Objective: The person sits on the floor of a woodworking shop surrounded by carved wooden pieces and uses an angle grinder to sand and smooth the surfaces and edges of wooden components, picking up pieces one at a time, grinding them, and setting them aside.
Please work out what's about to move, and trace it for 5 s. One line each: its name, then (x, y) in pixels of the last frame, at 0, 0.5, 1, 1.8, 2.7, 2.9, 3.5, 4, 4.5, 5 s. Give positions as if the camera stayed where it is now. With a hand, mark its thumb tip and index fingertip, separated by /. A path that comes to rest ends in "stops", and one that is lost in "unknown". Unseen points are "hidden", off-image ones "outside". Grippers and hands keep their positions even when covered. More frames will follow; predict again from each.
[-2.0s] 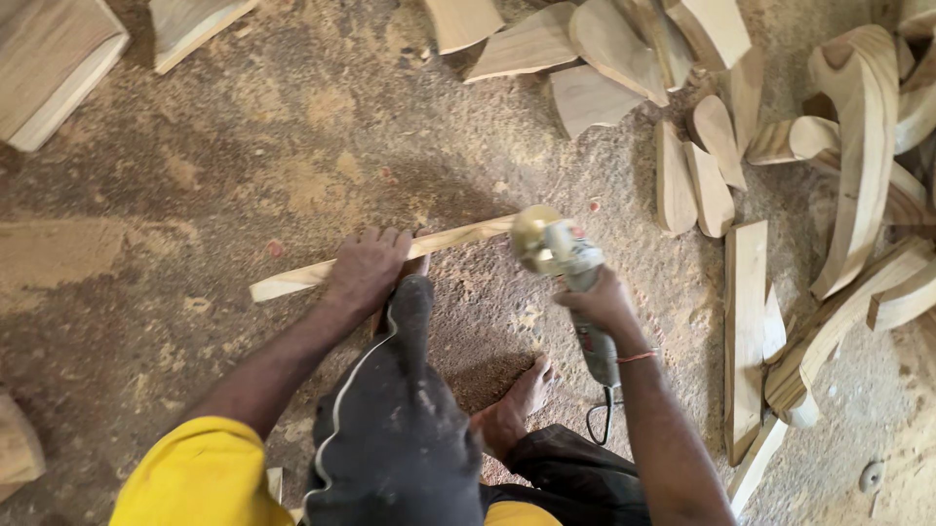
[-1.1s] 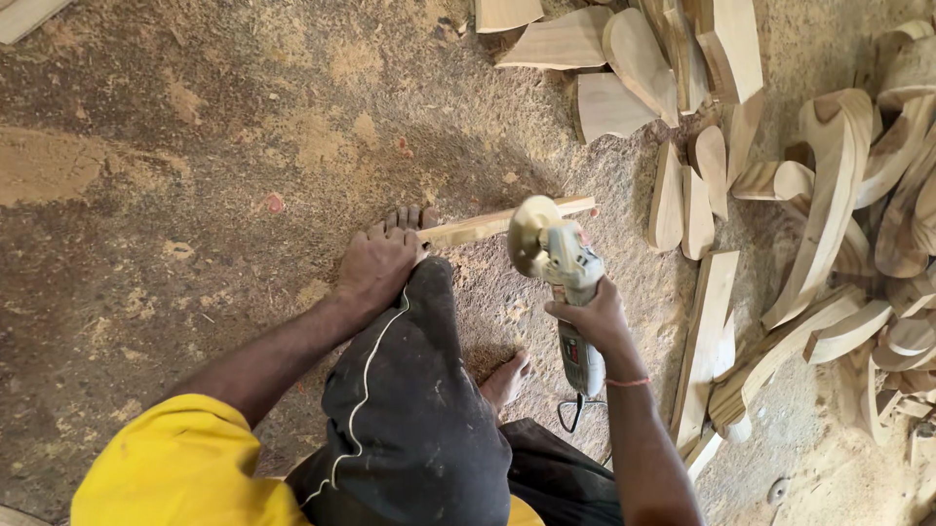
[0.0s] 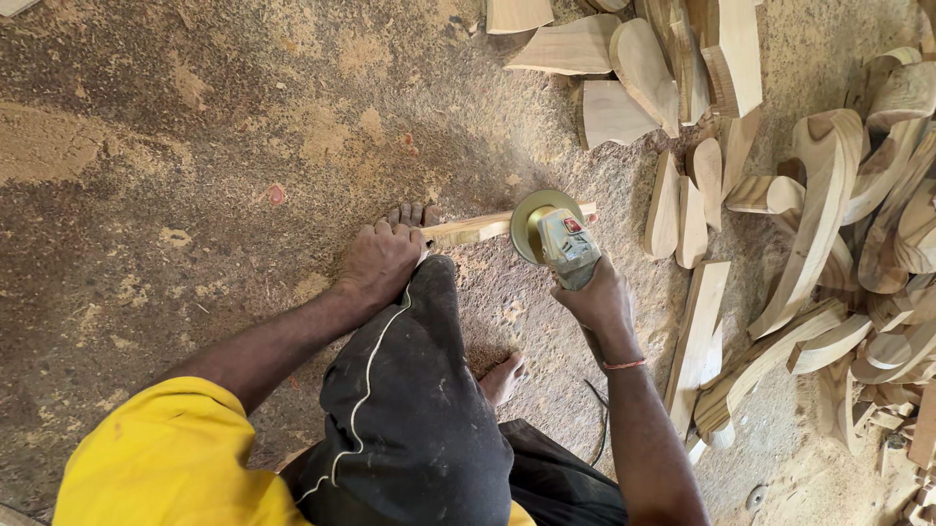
grey corded angle grinder with sanding disc: (570, 257) (601, 256) (553, 271) (588, 253) (587, 315) (595, 319) (585, 322) (578, 323) (560, 301) (541, 284)
long curved wooden slat with scalloped edge: (453, 234) (455, 231) (453, 232) (452, 231) (440, 93) (435, 129) (449, 161) (444, 158) (424, 239) (423, 240)
left hand: (401, 250)/(399, 235) (405, 244)/(402, 234) (405, 244)/(399, 235) (405, 246)/(400, 238) (471, 243)/(452, 236) (475, 274)/(472, 275) (428, 191)/(402, 146) (402, 194)/(400, 180) (415, 251)/(415, 236) (410, 244)/(420, 220)
right hand: (554, 292)/(585, 264) (577, 293)/(617, 272) (535, 298)/(560, 268) (576, 294)/(609, 266) (564, 325)/(583, 316) (574, 328)/(593, 316) (558, 331)/(578, 319) (554, 335)/(576, 319) (540, 324)/(560, 301) (523, 307)/(544, 280)

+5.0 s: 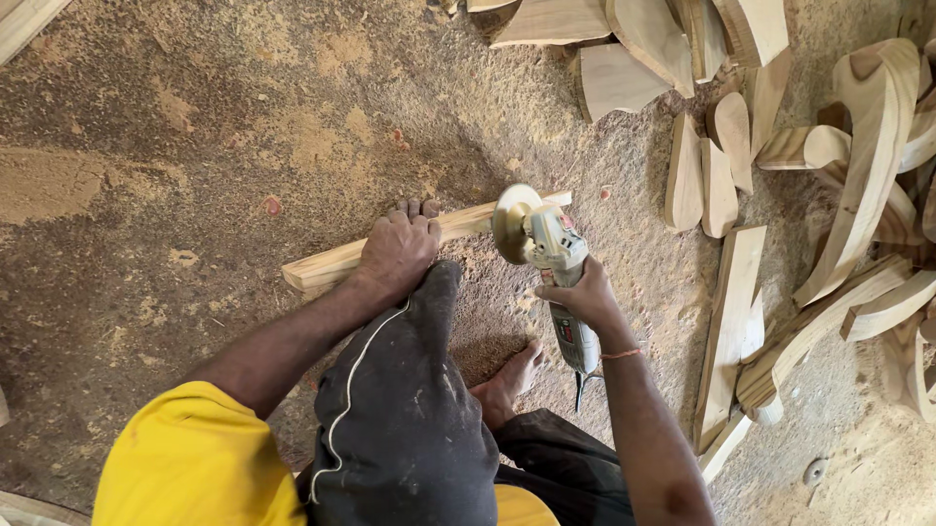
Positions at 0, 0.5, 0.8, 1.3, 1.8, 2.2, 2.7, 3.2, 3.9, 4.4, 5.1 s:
grey corded angle grinder with sanding disc: (556, 266) (574, 257) (552, 266) (572, 246) (592, 234) (597, 266) (560, 262) (584, 238) (606, 275) (587, 274) (604, 305)
long curved wooden slat with scalloped edge: (427, 232) (420, 231) (425, 230) (419, 233) (421, 233) (419, 231) (423, 230) (419, 232) (415, 233) (408, 235) (342, 196)
left hand: (415, 238)/(423, 213) (413, 236)/(421, 207) (412, 240)/(418, 214) (415, 239)/(415, 220) (416, 238)/(417, 217) (413, 238)/(418, 217) (413, 236)/(418, 218) (416, 234)/(420, 213) (409, 236)/(416, 212) (402, 236)/(395, 228) (423, 207)/(426, 194)
right hand: (538, 292)/(559, 262) (553, 283)/(577, 261) (535, 290)/(553, 261) (558, 277)/(586, 248) (581, 269)/(610, 242) (572, 284)/(599, 266) (541, 287)/(565, 256) (569, 277)/(596, 246) (582, 293)/(604, 278) (568, 286)/(582, 266) (590, 308)/(596, 285)

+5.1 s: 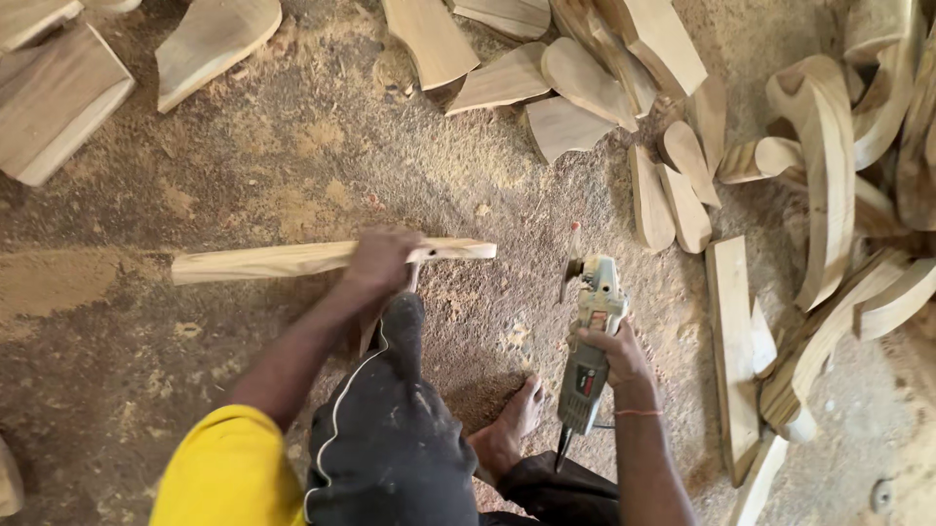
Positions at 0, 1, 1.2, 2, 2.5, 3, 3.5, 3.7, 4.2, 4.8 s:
grey corded angle grinder with sanding disc: (595, 329) (527, 307) (525, 305) (558, 319) (498, 343) (477, 349) (485, 332) (476, 347) (498, 327) (584, 318)
long curved wooden slat with scalloped edge: (333, 257) (305, 264) (306, 262) (328, 241) (312, 262) (312, 259) (309, 258) (312, 258) (330, 250) (401, 226)
left hand: (410, 258)/(412, 246) (373, 261)/(377, 244) (379, 261)/(381, 243) (428, 230)/(419, 239) (407, 268)/(393, 241) (394, 262)/(390, 234) (402, 262)/(379, 246) (407, 264)/(389, 239) (413, 253)/(413, 237) (503, 184)/(505, 149)
right hand: (580, 333)/(585, 310) (513, 337)/(532, 305) (509, 330)/(525, 299) (556, 312)/(545, 305) (495, 337)/(482, 320) (472, 345)/(458, 328) (479, 331)/(464, 307) (469, 344)/(466, 329) (497, 324)/(482, 313) (580, 313)/(572, 302)

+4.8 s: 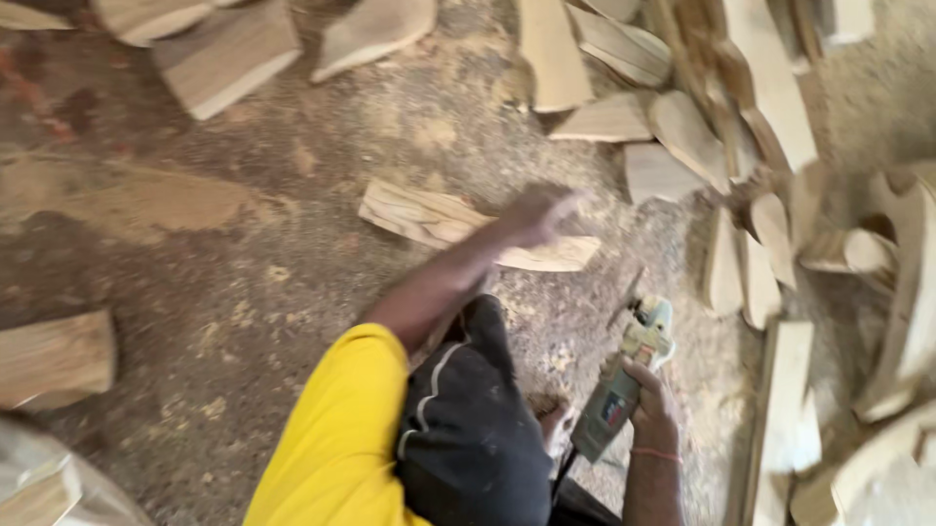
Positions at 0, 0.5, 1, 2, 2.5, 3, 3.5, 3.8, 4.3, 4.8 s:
grey corded angle grinder with sanding disc: (629, 368) (606, 332) (584, 313) (574, 313) (547, 287) (535, 301) (641, 359) (658, 354) (633, 347) (560, 290)
long curved wooden slat with scalloped edge: (475, 234) (522, 263) (526, 272) (526, 270) (573, 276) (573, 276) (570, 276) (576, 234) (545, 254) (542, 261)
left hand: (587, 219)/(600, 187) (431, 236)/(430, 211) (438, 247)/(431, 226) (440, 241)/(437, 221) (474, 220)/(476, 211) (467, 189)/(464, 179) (473, 273)/(514, 245) (495, 215)/(496, 227) (460, 235)/(446, 226) (447, 238)/(440, 229)
right hand: (626, 363)/(619, 349) (582, 347)/(611, 333) (567, 336)/(593, 326) (567, 331)/(570, 330) (540, 311)/(562, 303) (540, 326)/(552, 321) (620, 359)/(638, 359) (639, 354)/(659, 348) (607, 351)/(635, 349) (560, 304)/(561, 302)

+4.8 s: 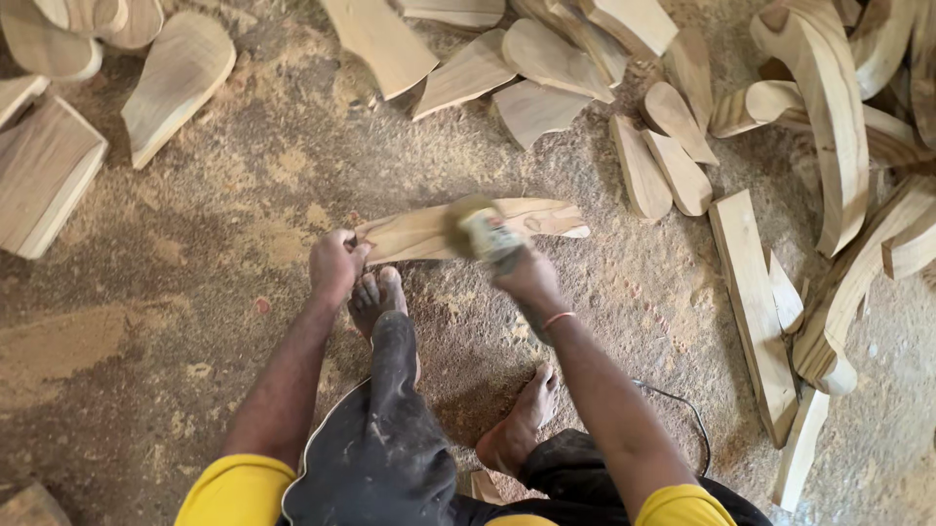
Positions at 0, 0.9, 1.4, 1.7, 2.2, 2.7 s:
grey corded angle grinder with sanding disc: (497, 250) (542, 249) (405, 242) (441, 248) (592, 272) (817, 388)
long curved wooden slat with scalloped edge: (468, 229) (475, 226) (483, 221) (483, 221) (483, 221) (552, 179)
left hand: (369, 246)/(359, 240) (374, 239)/(361, 233) (311, 200)/(314, 196) (310, 196)/(308, 188) (405, 201)/(393, 166) (473, 188)/(488, 136)
right hand: (502, 263)/(503, 260) (524, 269)/(554, 246) (418, 269)/(430, 246) (456, 283)/(467, 248) (575, 298)/(595, 280) (808, 383)/(818, 368)

